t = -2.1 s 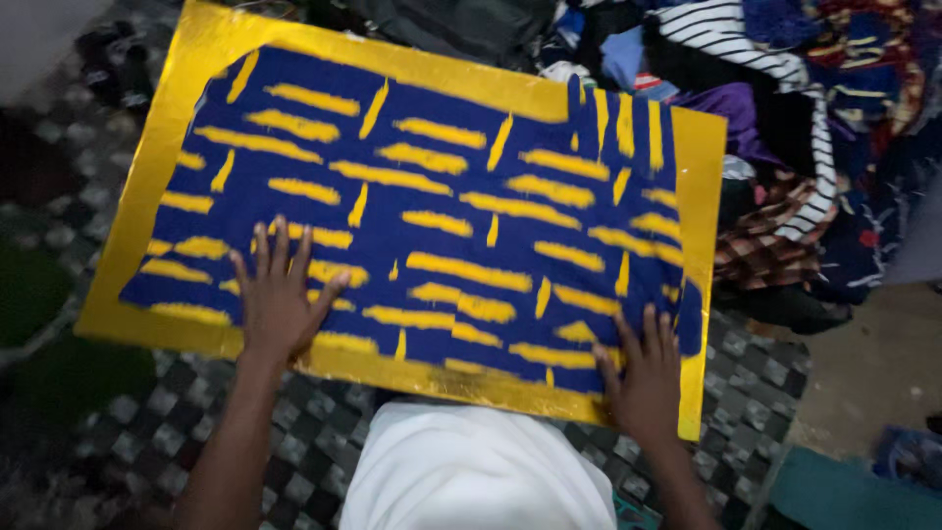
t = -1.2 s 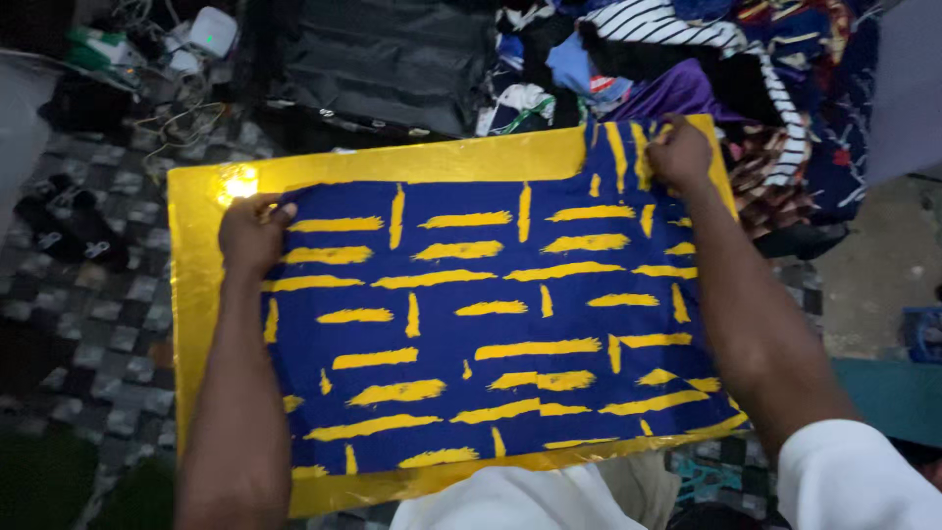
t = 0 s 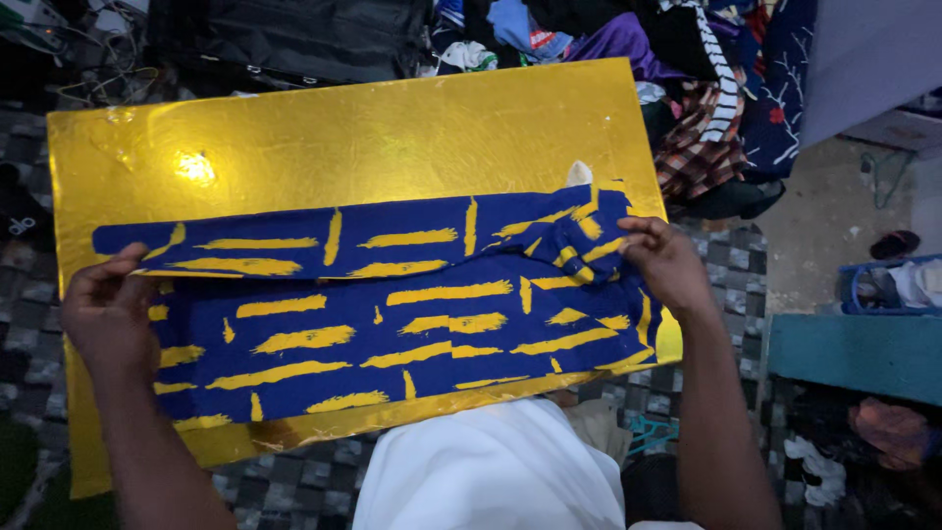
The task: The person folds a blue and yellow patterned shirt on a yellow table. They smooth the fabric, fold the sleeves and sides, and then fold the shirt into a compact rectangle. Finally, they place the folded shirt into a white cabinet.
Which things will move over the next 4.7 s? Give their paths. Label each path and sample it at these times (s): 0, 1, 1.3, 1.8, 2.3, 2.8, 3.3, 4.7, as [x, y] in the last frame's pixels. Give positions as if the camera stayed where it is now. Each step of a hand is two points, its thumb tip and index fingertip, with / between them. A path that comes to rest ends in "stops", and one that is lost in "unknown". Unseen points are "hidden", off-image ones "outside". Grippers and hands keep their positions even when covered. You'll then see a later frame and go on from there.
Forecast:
blue and yellow patterned shirt: [390, 312] [383, 311] [383, 307] [401, 297] [394, 309] [398, 302] [398, 301] [356, 311]
left hand: [147, 278]/[129, 265] [275, 224]/[261, 207] [284, 223]/[271, 202] [301, 228]/[303, 214] [248, 228]/[244, 219] [229, 226]/[222, 206] [161, 205]/[158, 184] [592, 302]/[620, 235]
right hand: [626, 250]/[624, 222] [619, 190]/[633, 178] [637, 193]/[648, 185] [502, 262]/[502, 232] [461, 257]/[456, 239] [416, 221]/[416, 196] [433, 226]/[433, 206] [625, 310]/[636, 278]

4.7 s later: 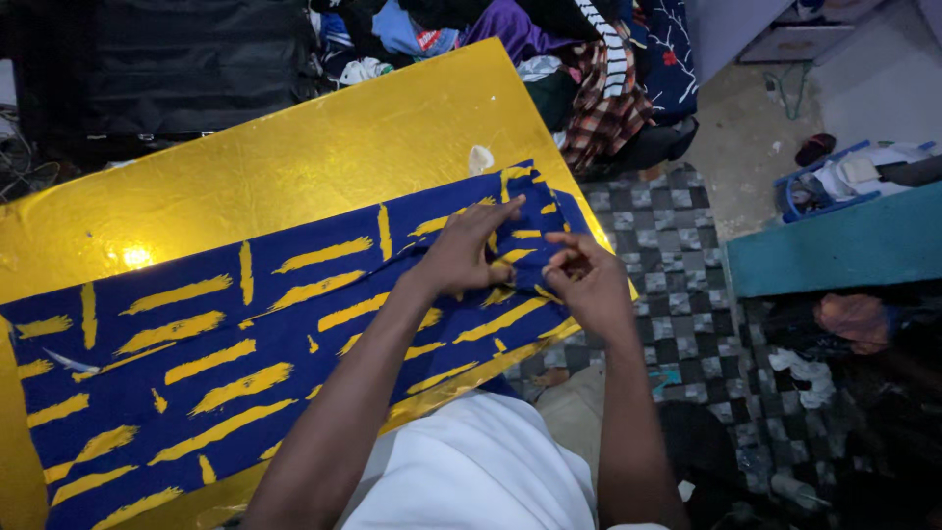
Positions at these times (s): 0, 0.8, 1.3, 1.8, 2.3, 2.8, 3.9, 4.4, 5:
blue and yellow patterned shirt: [287, 346] [311, 336] [316, 337] [322, 334] [328, 329] [330, 325] [319, 294] [308, 297] [303, 302]
left hand: [511, 273]/[518, 202] [479, 242]/[450, 238] [390, 222]/[379, 239] [355, 206]/[353, 236] [363, 219]/[351, 214] [371, 253]/[360, 221] [191, 374]/[122, 380] [71, 422]/[14, 468] [70, 352]/[9, 373]
right hand: [546, 272]/[549, 239] [529, 211]/[546, 194] [527, 176]/[532, 170] [515, 174]/[526, 165] [528, 179]/[532, 165] [527, 173]/[531, 167] [422, 165]/[433, 125] [324, 284]/[330, 268] outside/[107, 525]

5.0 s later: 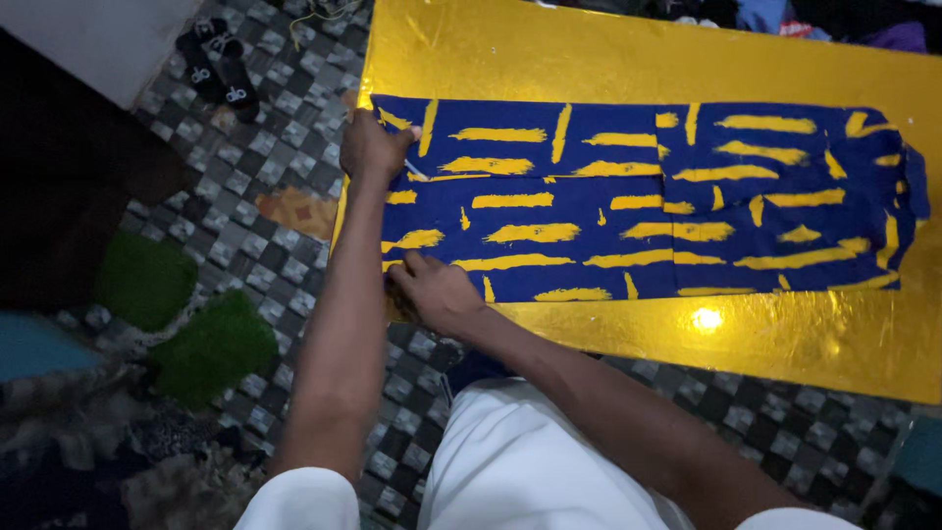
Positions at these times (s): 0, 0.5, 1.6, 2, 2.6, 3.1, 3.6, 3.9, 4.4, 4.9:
blue and yellow patterned shirt: [626, 202] [676, 200] [775, 197] [767, 194] [770, 200] [798, 199] [763, 199] [756, 201] [725, 215] [653, 216]
left hand: [419, 130]/[371, 119] [495, 89]/[501, 82] [840, 181]/[829, 159] [869, 187]/[865, 171] [889, 232]/[899, 198] [717, 154]/[695, 126] [653, 177]/[628, 169] [640, 178]/[610, 174] [619, 201]/[611, 183] [629, 198]/[618, 150]
right hand: [399, 303]/[396, 273] [575, 266]/[565, 248] [898, 277]/[909, 256] [890, 261]/[890, 249] [897, 257]/[885, 263] [931, 237]/outside [882, 224]/[887, 200] [825, 206]/[834, 183] [722, 207]/[728, 183] [682, 217]/[679, 196]

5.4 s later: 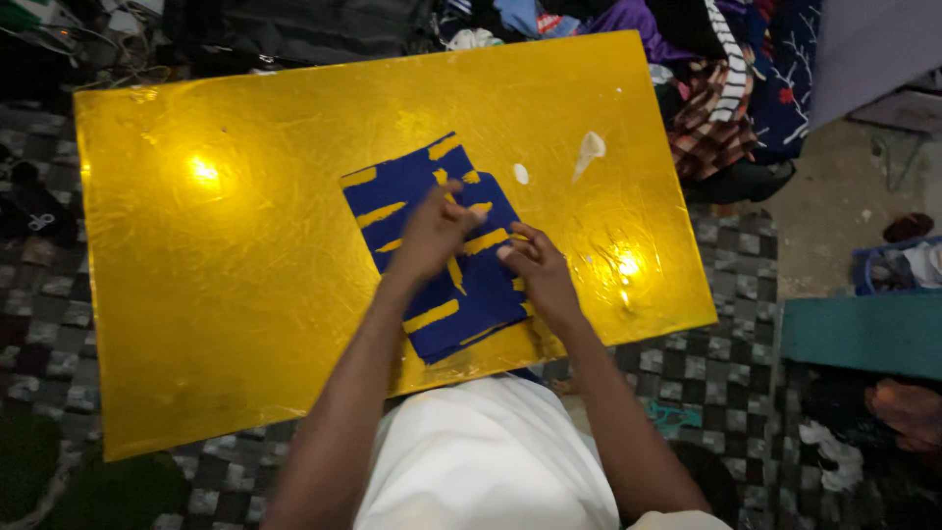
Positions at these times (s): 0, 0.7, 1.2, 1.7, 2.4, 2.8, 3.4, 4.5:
blue and yellow patterned shirt: [442, 250] [443, 254] [444, 262] [438, 256] [444, 291] [434, 259] stops
left hand: [482, 215]/[459, 183] [391, 229]/[351, 204] [374, 279]/[332, 232] [356, 332]/[378, 286] [338, 292]/[339, 267] [349, 221]/[316, 188] [400, 248]/[379, 212] [377, 253]/[332, 242]
right hand: [506, 253]/[510, 230] [525, 227]/[532, 211] [488, 319]/[503, 276] [483, 333]/[482, 296] [564, 273]/[568, 258] [509, 208]/[528, 186] [480, 226]/[476, 199] [506, 243]/[536, 203]

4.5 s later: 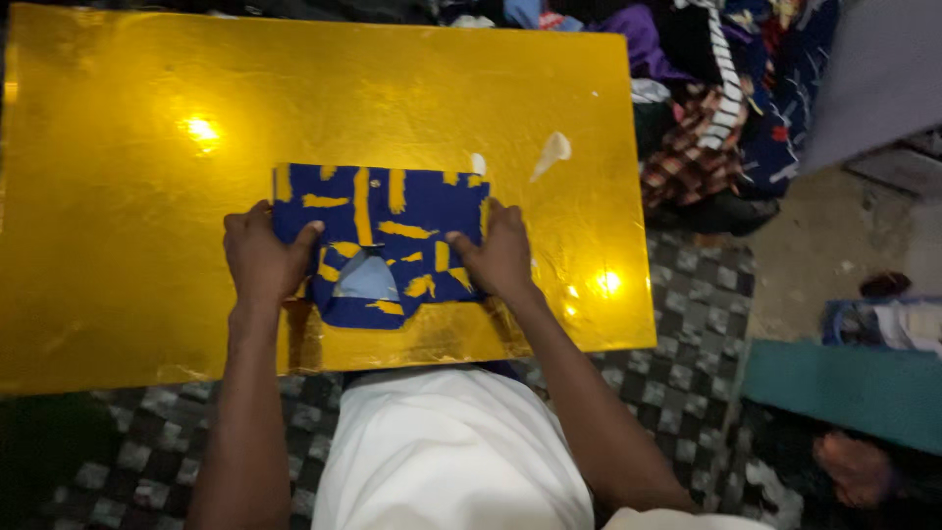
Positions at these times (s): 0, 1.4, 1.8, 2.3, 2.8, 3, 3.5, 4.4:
blue and yellow patterned shirt: [380, 240] [635, 334] [821, 363] outside outside outside outside outside
left hand: [317, 224]/[271, 205] [603, 270]/[607, 272] [797, 290]/[794, 303] outside/[931, 246] outside outside outside outside
right hand: [454, 234]/[493, 199] [713, 389]/[696, 357] [884, 437]/[866, 405] outside outside outside outside outside

